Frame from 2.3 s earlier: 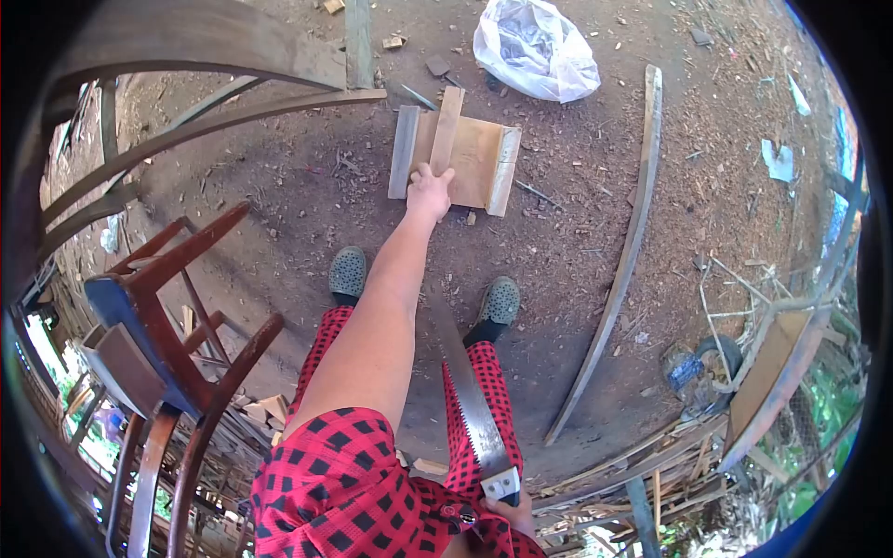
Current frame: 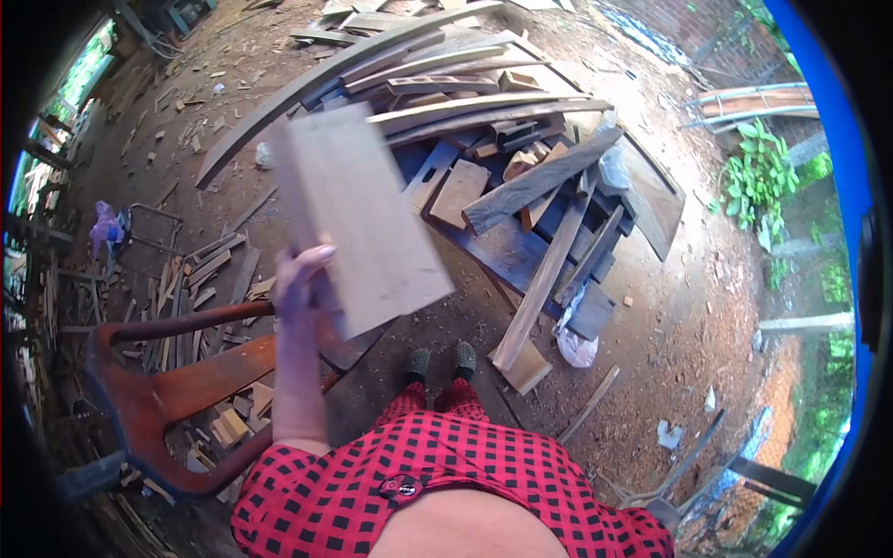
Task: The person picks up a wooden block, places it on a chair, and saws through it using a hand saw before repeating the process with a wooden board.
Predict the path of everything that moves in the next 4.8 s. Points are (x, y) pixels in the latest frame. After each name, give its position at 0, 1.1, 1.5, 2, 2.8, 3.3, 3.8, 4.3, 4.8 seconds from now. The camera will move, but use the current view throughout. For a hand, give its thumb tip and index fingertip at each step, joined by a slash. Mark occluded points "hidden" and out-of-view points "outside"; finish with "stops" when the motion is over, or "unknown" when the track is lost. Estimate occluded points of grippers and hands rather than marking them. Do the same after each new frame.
short wooden block: (360, 216) (299, 335) (267, 331) (249, 364) (233, 353) (287, 322) stops
hand saw: hidden hidden hidden hidden (420, 366) (408, 347) (394, 331) (389, 328) (383, 326)
red-brown wooden chair: (244, 365) (281, 345) (283, 342) (284, 368) (281, 402) stops
left hand: (328, 248)/(330, 243) (307, 360)/(288, 351) (269, 344)/(262, 342) (254, 375)/(256, 376) (241, 369)/(241, 374) (294, 311)/(307, 316) (371, 459)/(369, 454) (363, 458)/(363, 461) (190, 417)/(195, 416)

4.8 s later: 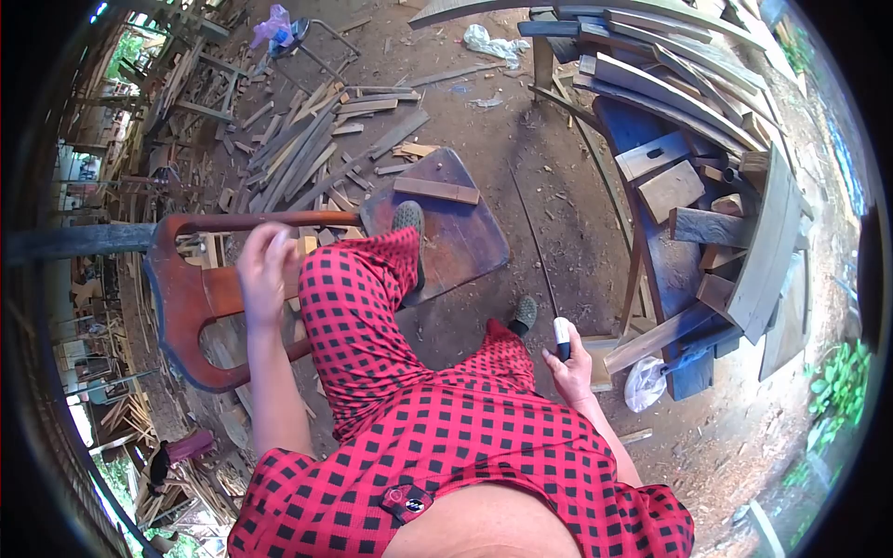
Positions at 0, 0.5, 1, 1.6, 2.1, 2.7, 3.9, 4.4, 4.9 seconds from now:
short wooden block: (437, 190) (440, 188) (468, 191) stops
hand saw: (540, 258) (536, 225) (533, 224) (493, 199) (495, 201) (492, 209) (485, 186) (503, 220) (502, 226)
left hand: (291, 233)/(297, 234) (434, 198)/(440, 176) (465, 202)/(463, 187) (471, 181)/(462, 186) (474, 181)/(468, 183) stops
right hand: (544, 353)/(565, 321) (531, 316)/(553, 291) (527, 310)/(548, 287) (518, 285)/(528, 256) (514, 281)/(524, 253) (510, 284)/(517, 250) (504, 250)/(509, 224) (519, 292)/(528, 260) (527, 308)/(533, 273)

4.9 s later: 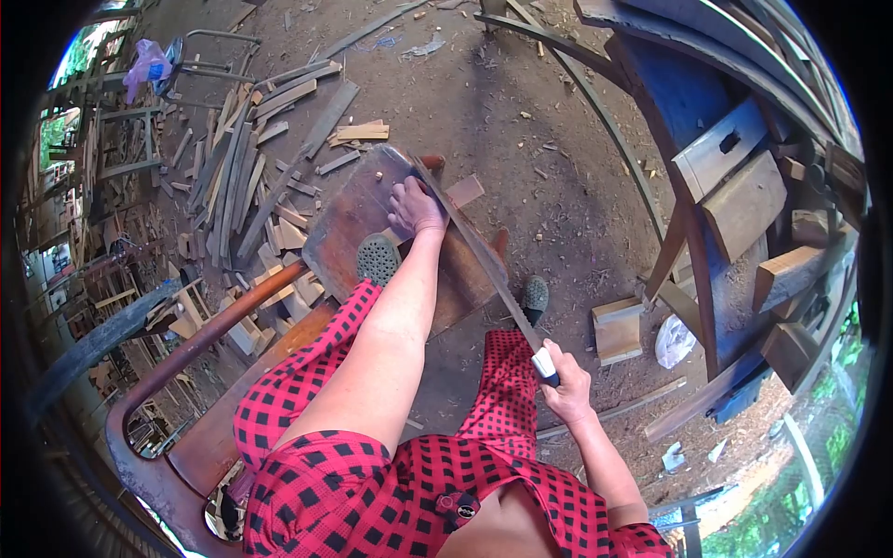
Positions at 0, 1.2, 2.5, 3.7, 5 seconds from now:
hand saw: (490, 265) (487, 262) (488, 264) (479, 253) (476, 249)
right hand: (545, 379)/(548, 340) (546, 375)/(546, 340) (538, 369)/(538, 335) (525, 353)/(526, 317) (510, 346)/(517, 310)

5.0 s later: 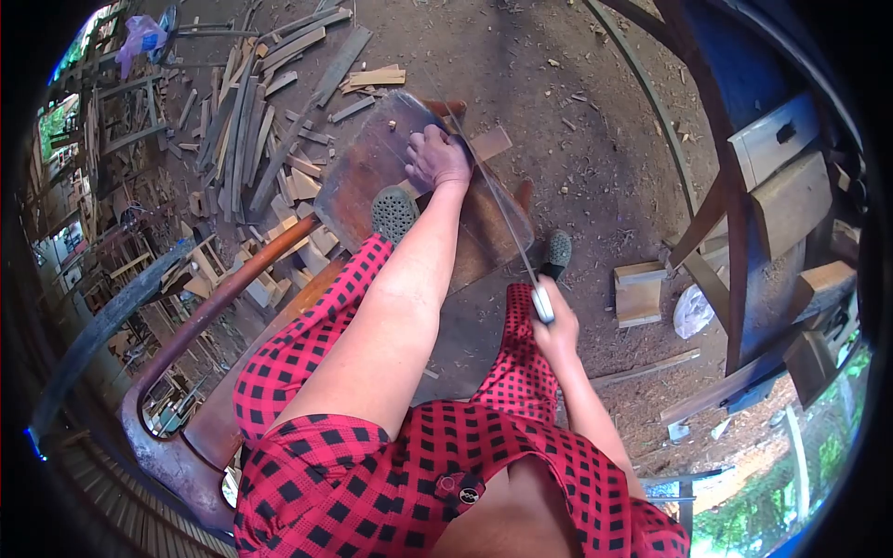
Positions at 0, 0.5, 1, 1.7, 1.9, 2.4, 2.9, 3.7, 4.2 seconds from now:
short wooden block: (459, 160) (458, 160) (458, 159) (460, 160) (460, 158) (460, 157) (459, 159) (426, 179) (428, 178)
hand saw: (501, 206) (504, 212) (517, 231) (503, 208) (489, 177) (485, 175) (488, 181) (507, 208) (508, 206)
left hand: (453, 133)/(441, 137) (448, 135)/(441, 137) (452, 131)/(442, 136) (451, 133)/(442, 136) (449, 130)/(441, 134) (450, 133)/(443, 136) (450, 131)/(442, 137) (459, 180)/(445, 160) (446, 180)/(422, 161)
right hand: (534, 312)/(543, 275) (539, 318)/(545, 285) (559, 347)/(569, 310) (547, 313)/(551, 279) (540, 278)/(541, 240) (536, 282)/(538, 244) (535, 278)/(539, 243) (547, 319)/(547, 285) (548, 316)/(550, 284)

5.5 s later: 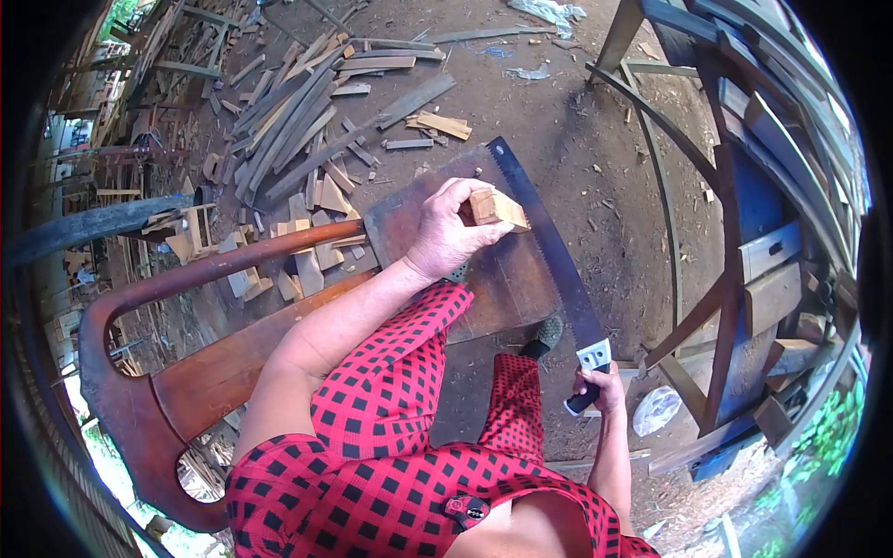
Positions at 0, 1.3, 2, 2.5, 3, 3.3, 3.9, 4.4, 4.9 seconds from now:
short wooden block: (498, 209) (480, 173) (467, 179) (465, 180) (471, 186) (485, 198) (485, 209) (463, 196) (494, 203)
hand saw: (557, 258) (544, 252) (537, 247) (535, 249) (547, 247) (581, 226) (588, 237) (584, 241) (600, 246)
left hand: (502, 226)/(490, 193) (465, 191)/(457, 161) (443, 173)/(426, 164) (433, 177)/(423, 162) (443, 194)/(435, 170) (453, 245)/(461, 227) (441, 264)/(450, 244) (429, 234)/(425, 209) (462, 219)/(467, 202)
right hand: (585, 373)/(585, 367) (564, 373)/(577, 346) (568, 368)/(578, 337) (570, 369)/(580, 339) (570, 367)/(580, 344) (584, 356)/(594, 340) (588, 356)/(598, 342) (586, 360)/(597, 343) (593, 369)/(606, 352)

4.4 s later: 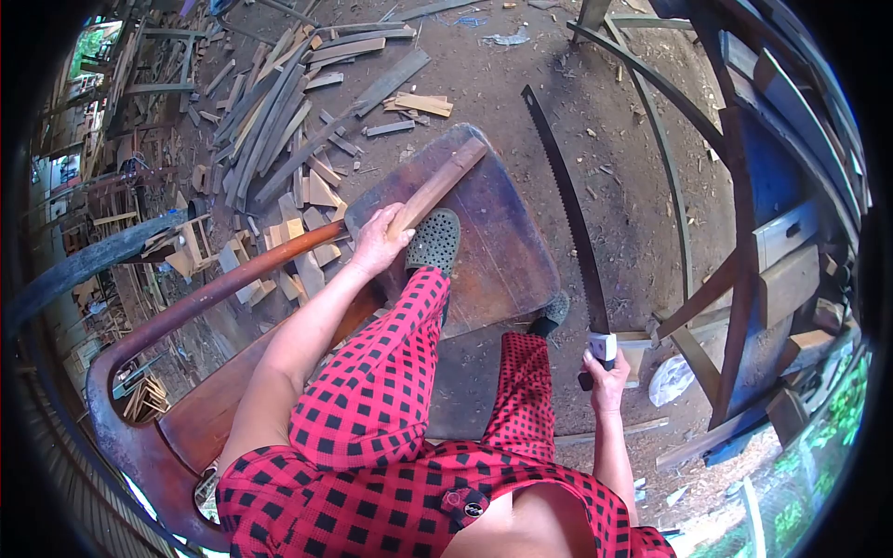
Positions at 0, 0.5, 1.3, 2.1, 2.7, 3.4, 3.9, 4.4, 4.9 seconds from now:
short wooden block: (438, 187) (474, 190) (506, 200) stops
hand saw: (578, 223) (596, 228) (558, 232) (554, 252) (553, 250) (556, 261) (529, 193) (555, 257) (548, 248)
left hand: (407, 234)/(400, 206) (440, 213)/(446, 192) (495, 221)/(497, 192) (506, 171)/(490, 169) stops
right hand: (586, 354)/(598, 334) (594, 364)/(608, 343) (568, 352)/(585, 326) (577, 348)/(593, 320) (580, 350)/(595, 323) (583, 378)/(598, 346) (567, 302)/(575, 264) (586, 365)/(596, 332) (581, 357)/(589, 324)

